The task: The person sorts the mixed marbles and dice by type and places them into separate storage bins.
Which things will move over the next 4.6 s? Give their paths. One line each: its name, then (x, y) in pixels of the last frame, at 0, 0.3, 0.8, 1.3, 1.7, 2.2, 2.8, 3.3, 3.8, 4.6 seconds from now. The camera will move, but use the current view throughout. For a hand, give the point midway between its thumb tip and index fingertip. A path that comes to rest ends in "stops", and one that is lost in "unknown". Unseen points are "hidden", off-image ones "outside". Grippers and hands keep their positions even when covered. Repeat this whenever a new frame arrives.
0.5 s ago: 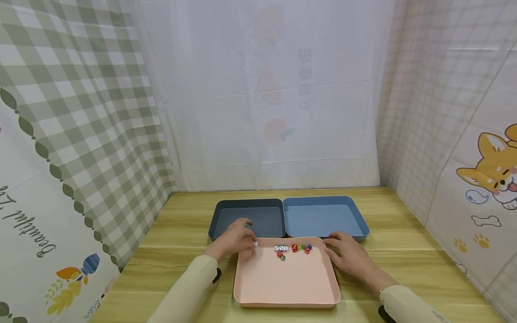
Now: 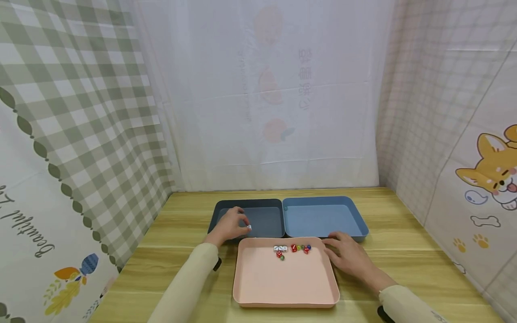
white die: (249, 227) (247, 220) (246, 217) (248, 224) hidden hidden hidden hidden hidden hidden
left hand: (254, 231) (251, 224) (251, 220) (253, 220) (252, 219) (256, 220) (268, 226) (278, 243) (280, 248) (281, 254)

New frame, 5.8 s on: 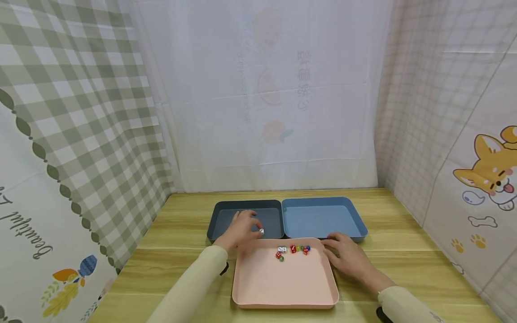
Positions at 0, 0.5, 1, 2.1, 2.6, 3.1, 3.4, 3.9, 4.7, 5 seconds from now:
white die: (262, 231) (253, 222) (247, 218) (252, 229) stops
left hand: (267, 235) (258, 226) (251, 221) (254, 220) (253, 227) (252, 228) (250, 231) (248, 241) (246, 249) (246, 251)

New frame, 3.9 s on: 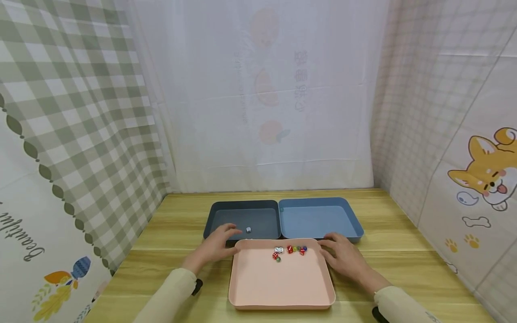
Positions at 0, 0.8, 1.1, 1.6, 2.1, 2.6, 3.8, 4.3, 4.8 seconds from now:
green marble: (279, 259) (279, 259) (279, 259) (279, 259) (279, 259) (279, 259) (279, 259) (284, 251) (291, 242)
left hand: (244, 242) (243, 250) (242, 252) stops
right hand: (325, 248) (325, 248) (325, 248) (325, 248) (325, 248) (325, 247) (283, 257) (285, 262) (286, 257)

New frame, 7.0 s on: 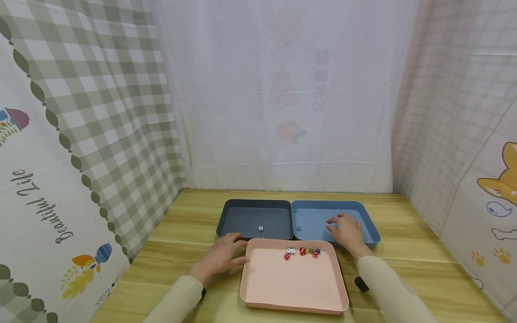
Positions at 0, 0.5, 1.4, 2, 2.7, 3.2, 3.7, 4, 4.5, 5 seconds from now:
blue marble: (318, 250) (318, 250) (318, 250) (318, 250) (319, 251) (320, 252) (318, 249) (319, 245) (323, 236) (334, 228)
right hand: (333, 227) (329, 230) (325, 247) (326, 254) (324, 256) (326, 257) (325, 254) (325, 249) (329, 241) (342, 232)

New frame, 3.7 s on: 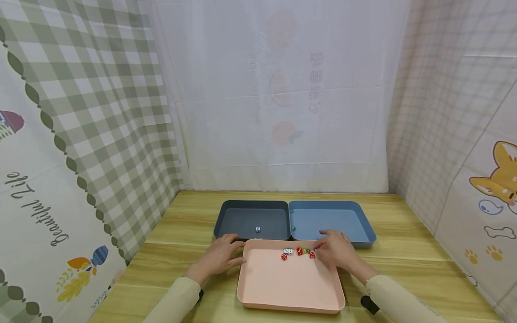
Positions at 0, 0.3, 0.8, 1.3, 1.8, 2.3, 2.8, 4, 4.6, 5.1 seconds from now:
blue marble: (315, 249) (316, 245) (320, 236) (331, 228) (335, 225) (332, 224) (326, 228) hidden hidden hidden
right hand: (322, 253) (322, 249) (326, 240) (338, 232) (342, 228) (340, 227) (335, 222) (333, 228) (324, 235) (320, 245)

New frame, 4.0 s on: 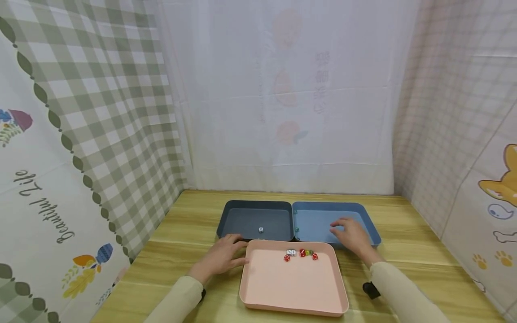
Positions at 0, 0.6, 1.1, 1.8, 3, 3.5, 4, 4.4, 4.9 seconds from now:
yellow-green marble: (307, 252) (307, 252) (307, 252) (307, 252) (306, 253) (305, 253) (305, 253) (308, 250) (313, 243)
right hand: (337, 230) (328, 237) (323, 247) (319, 255) (313, 258) (310, 257) (310, 258) (313, 252) (319, 246)

